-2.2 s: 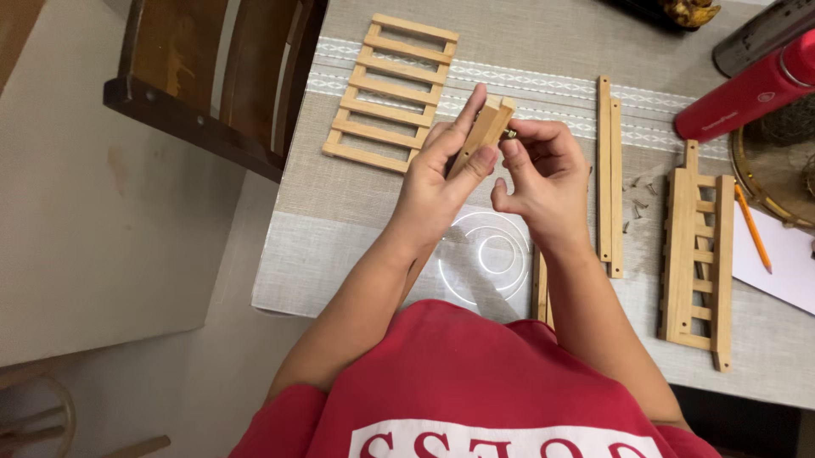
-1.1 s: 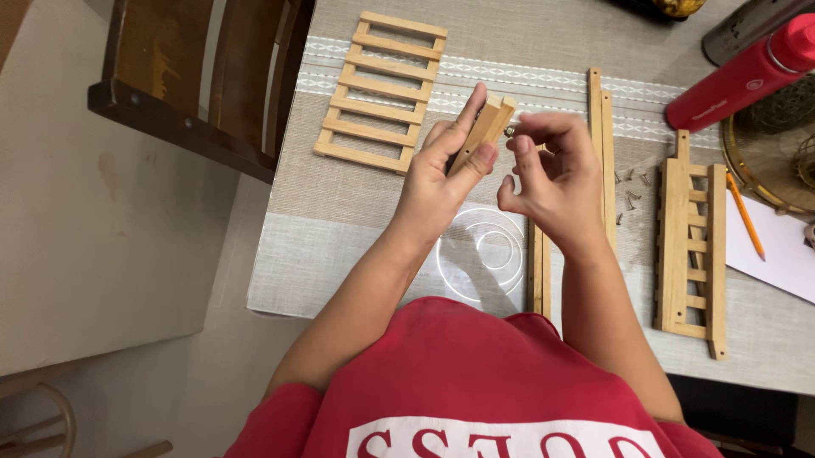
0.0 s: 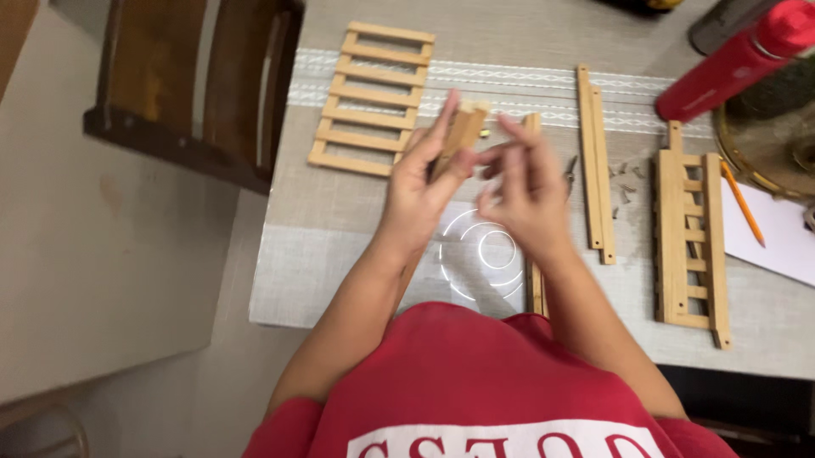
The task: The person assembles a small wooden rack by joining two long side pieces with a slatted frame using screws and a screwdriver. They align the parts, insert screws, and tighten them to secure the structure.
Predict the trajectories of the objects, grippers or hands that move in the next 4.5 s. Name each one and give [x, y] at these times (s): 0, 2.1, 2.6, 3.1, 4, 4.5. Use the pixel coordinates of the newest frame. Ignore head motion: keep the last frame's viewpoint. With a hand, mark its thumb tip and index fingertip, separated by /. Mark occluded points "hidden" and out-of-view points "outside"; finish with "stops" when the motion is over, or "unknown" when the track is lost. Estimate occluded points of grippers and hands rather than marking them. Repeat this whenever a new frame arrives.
bolted pair of wooden legs: [430, 204] [446, 130] hidden hidden [447, 178] [445, 178]
right hand: [497, 159]/[501, 120] [453, 79]/[455, 71] [533, 175]/[519, 161] [588, 280]/[573, 269] [450, 212]/[454, 174] [449, 217]/[452, 179]

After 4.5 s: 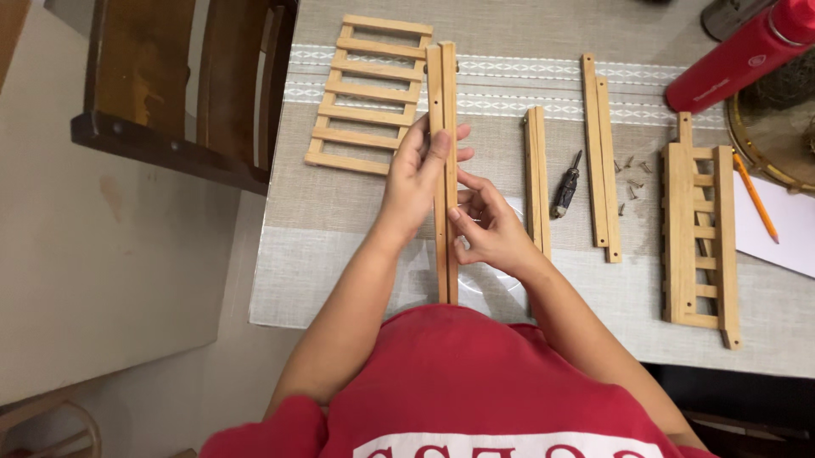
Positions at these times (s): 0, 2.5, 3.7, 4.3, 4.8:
bolted pair of wooden legs: [444, 176] [412, 164] [445, 194] [450, 211] [445, 221]
left hand: [442, 128]/[450, 107] [429, 55]/[440, 52] [467, 172]/[470, 136] [472, 185]/[476, 144] [472, 196]/[478, 156]
right hand: [450, 216]/[453, 175] [478, 106]/[482, 98] [491, 161]/[491, 154] [492, 169]/[493, 168] [491, 181]/[503, 176]

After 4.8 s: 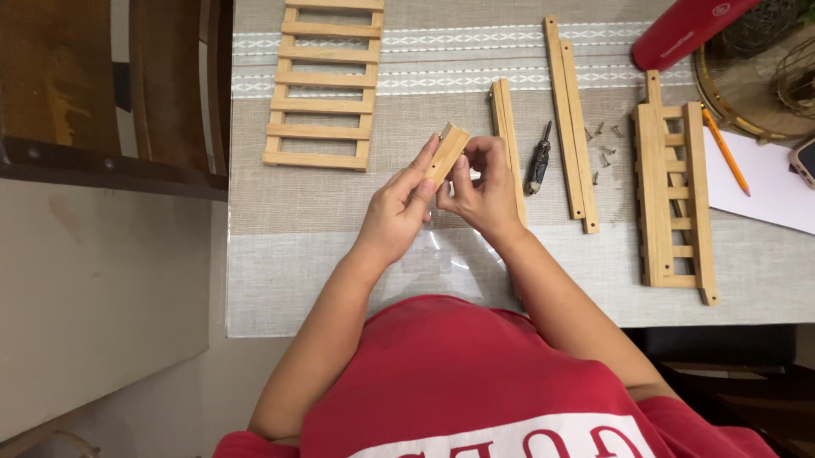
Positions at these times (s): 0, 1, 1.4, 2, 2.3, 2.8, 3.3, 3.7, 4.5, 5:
bolted pair of wooden legs: [410, 210] [418, 214] [417, 208] [420, 213] [417, 215] [408, 219] [409, 212] [409, 211] [439, 191] [446, 104]
left hand: [434, 180]/[435, 136] [442, 185]/[442, 139] [438, 179]/[438, 132] [447, 171]/[448, 130] [441, 167]/[444, 133] [435, 179]/[440, 147] [429, 171]/[436, 143] [434, 166]/[438, 134] [474, 150]/[479, 110] outside
right hand: [454, 161]/[466, 154] [475, 146]/[471, 160] [464, 159]/[476, 148] [474, 138]/[467, 159] [460, 155]/[463, 161] [452, 184]/[446, 163] [454, 162]/[458, 166] [452, 166]/[448, 154] [496, 153]/[497, 140] [433, 160]/[436, 133]

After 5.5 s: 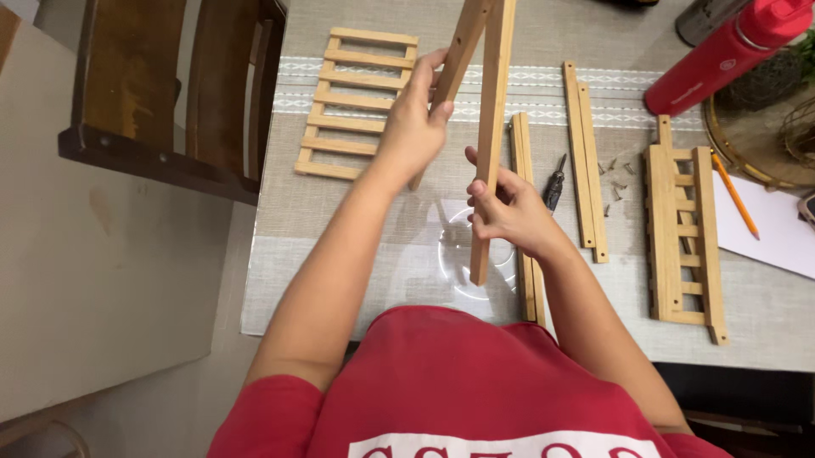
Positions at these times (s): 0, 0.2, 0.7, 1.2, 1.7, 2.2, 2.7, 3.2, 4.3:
bolted pair of wooden legs: [475, 89] [484, 106] [488, 111] [483, 127] [427, 110] [447, 85] [533, 98] [464, 131] [437, 145]
left hand: [456, 102]/[450, 47] [462, 100]/[459, 52] [471, 104]/[467, 54] [479, 97]/[461, 65] [427, 115]/[411, 70] [426, 74]/[424, 43] [494, 107]/[505, 62] [458, 144]/[463, 72] [442, 196]/[424, 99]
right hand: [472, 180]/[467, 154] [495, 160]/[484, 140] [512, 150]/[501, 132] [502, 140]/[500, 120] [434, 110]/[435, 80] [449, 121]/[466, 98] [489, 142]/[515, 126] [450, 172]/[452, 139] [440, 152]/[433, 126]

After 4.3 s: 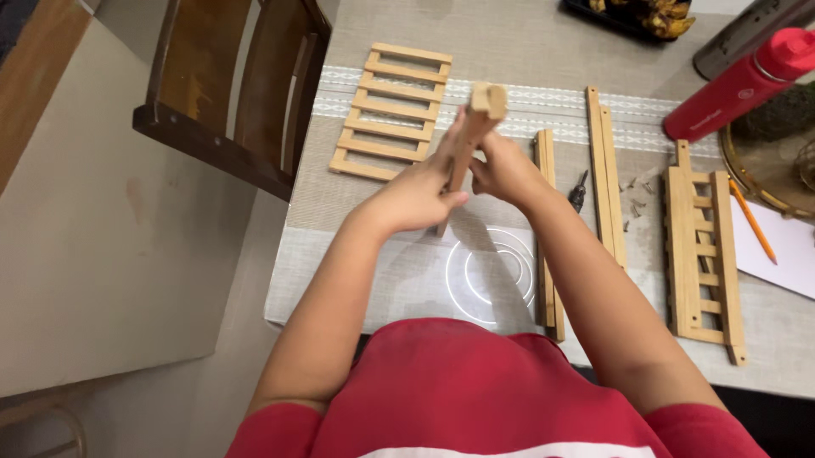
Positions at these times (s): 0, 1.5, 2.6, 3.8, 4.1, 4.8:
bolted pair of wooden legs: [463, 153] [462, 162] [415, 135] [447, 144] [444, 138] [443, 134]
bolted pair of wooden legs: [549, 232] [580, 187] [625, 122] [598, 110] [634, 120] [656, 155]
left hand: [466, 195]/[457, 108] [469, 196]/[458, 135] [443, 179]/[442, 173] [464, 169]/[455, 166] [459, 167]/[453, 163] [457, 166]/[454, 164]
right hand: [464, 161]/[460, 138] [591, 162]/[610, 150] [637, 111]/[653, 104] [602, 127]/[621, 98] [685, 113]/[674, 88] [767, 139]/[724, 114]

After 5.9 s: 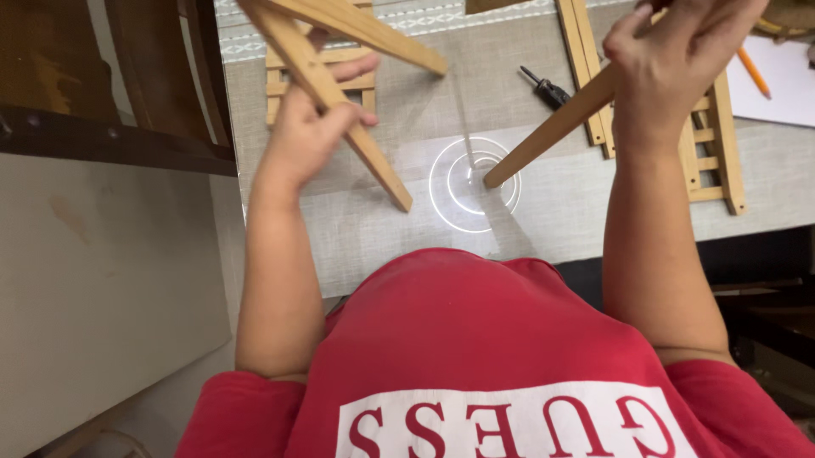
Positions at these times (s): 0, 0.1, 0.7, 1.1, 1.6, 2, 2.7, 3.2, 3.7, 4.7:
bolted pair of wooden legs: [337, 70] [333, 76] [322, 75] [324, 79] [328, 77] [336, 80] [347, 81] [378, 102] [411, 105] [415, 108]
bolted pair of wooden legs: [599, 70] [600, 76] [611, 48] [585, 26] [579, 28] [587, 34] [661, 76] [643, 61] [607, 52] [606, 56]
left hand: [357, 107]/[362, 57] [342, 108]/[327, 38] [329, 115]/[347, 70] [334, 114]/[341, 53] [339, 116]/[340, 49] [347, 116]/[360, 58] [357, 124]/[377, 81] [402, 137]/[399, 68] [428, 130]/[411, 54] [437, 80]/[406, 17]
right hand: [645, 8]/outside [647, 9]/outside [725, 9]/outside outside outside outside [713, 46]/[742, 8] [666, 23]/outside [600, 23]/outside [608, 14]/outside

